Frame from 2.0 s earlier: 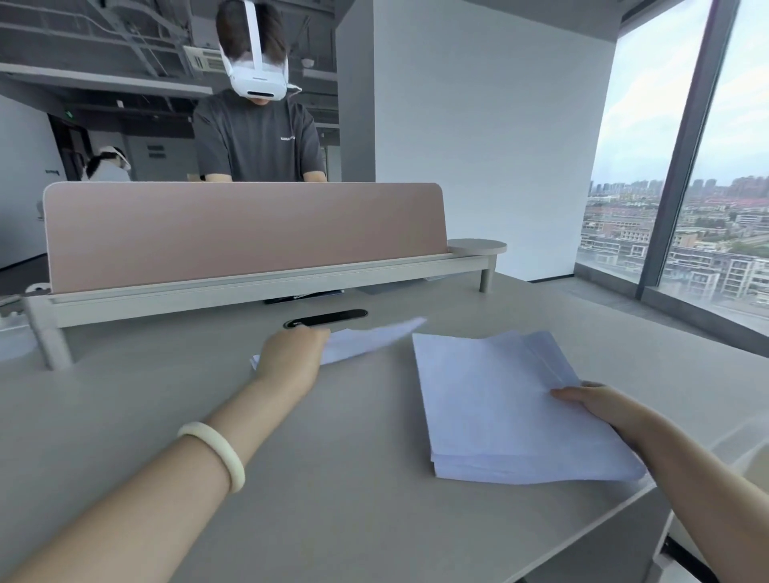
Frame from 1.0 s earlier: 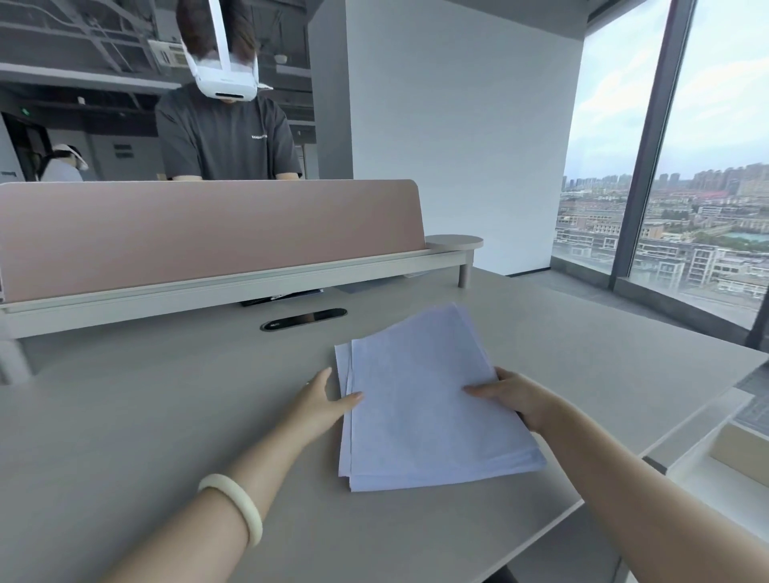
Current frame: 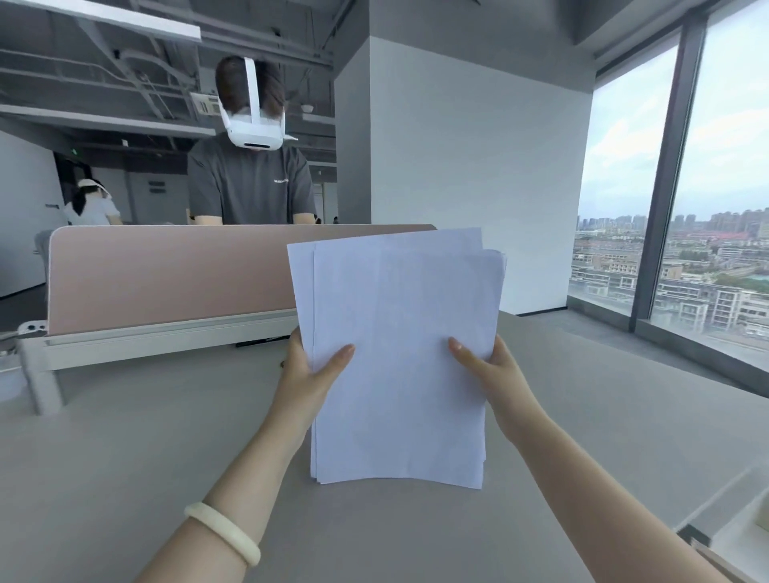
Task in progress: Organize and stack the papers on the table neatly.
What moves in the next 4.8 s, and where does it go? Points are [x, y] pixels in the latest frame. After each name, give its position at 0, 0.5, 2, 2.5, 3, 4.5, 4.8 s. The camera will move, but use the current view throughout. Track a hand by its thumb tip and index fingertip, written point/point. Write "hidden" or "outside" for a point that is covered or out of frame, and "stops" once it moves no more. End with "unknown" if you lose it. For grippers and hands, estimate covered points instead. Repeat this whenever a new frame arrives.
left hand: [357, 342]/[329, 316] [347, 345]/[330, 323] [333, 339]/[325, 327] [326, 346]/[331, 351] [325, 350]/[328, 349] [316, 353]/[326, 356] [311, 358]/[319, 373]
right hand: [449, 338]/[451, 322] [454, 322]/[472, 308] [451, 331]/[457, 326] [449, 362]/[468, 379] [443, 286]/[437, 242] [446, 357]/[440, 356] [447, 391]/[455, 408]

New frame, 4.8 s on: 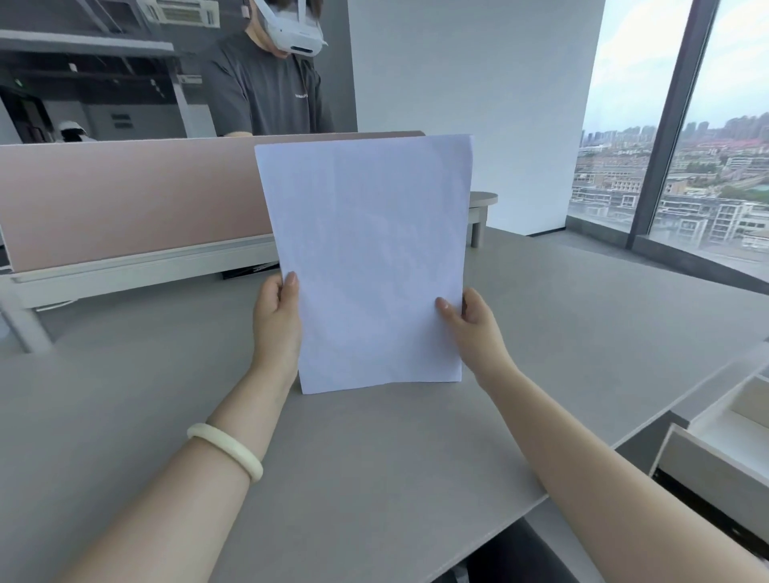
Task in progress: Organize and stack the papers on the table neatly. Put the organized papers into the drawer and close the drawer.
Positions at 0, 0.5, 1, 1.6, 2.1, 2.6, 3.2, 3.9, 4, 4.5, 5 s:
stack of white papers: [373, 267] [425, 252] [689, 259] outside outside outside outside stops
grey cabinet drawer: [727, 454] [727, 454] [727, 454] [727, 454] [727, 454] [727, 454] [727, 454] outside outside outside outside
left hand: [290, 274]/[301, 288] [344, 251]/[345, 271] [597, 246]/[591, 262] outside outside outside outside outside outside outside outside
right hand: [437, 300]/[446, 317] [502, 280]/[502, 280] outside outside outside outside outside outside outside outside outside

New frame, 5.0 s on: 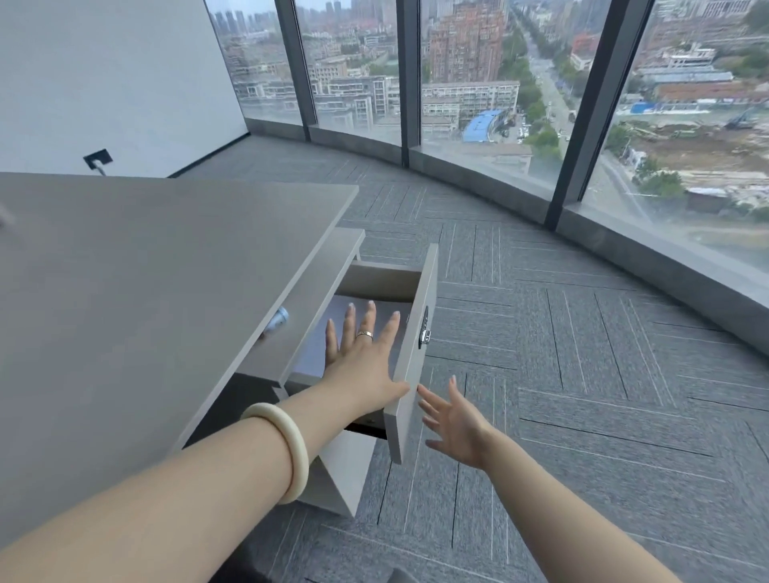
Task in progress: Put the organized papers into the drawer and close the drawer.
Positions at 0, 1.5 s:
grey cabinet drawer: [361, 343] [334, 313]
left hand: [409, 378]/[396, 304] [317, 349]/[348, 307]
right hand: [450, 376]/[415, 387] [394, 355]/[361, 373]

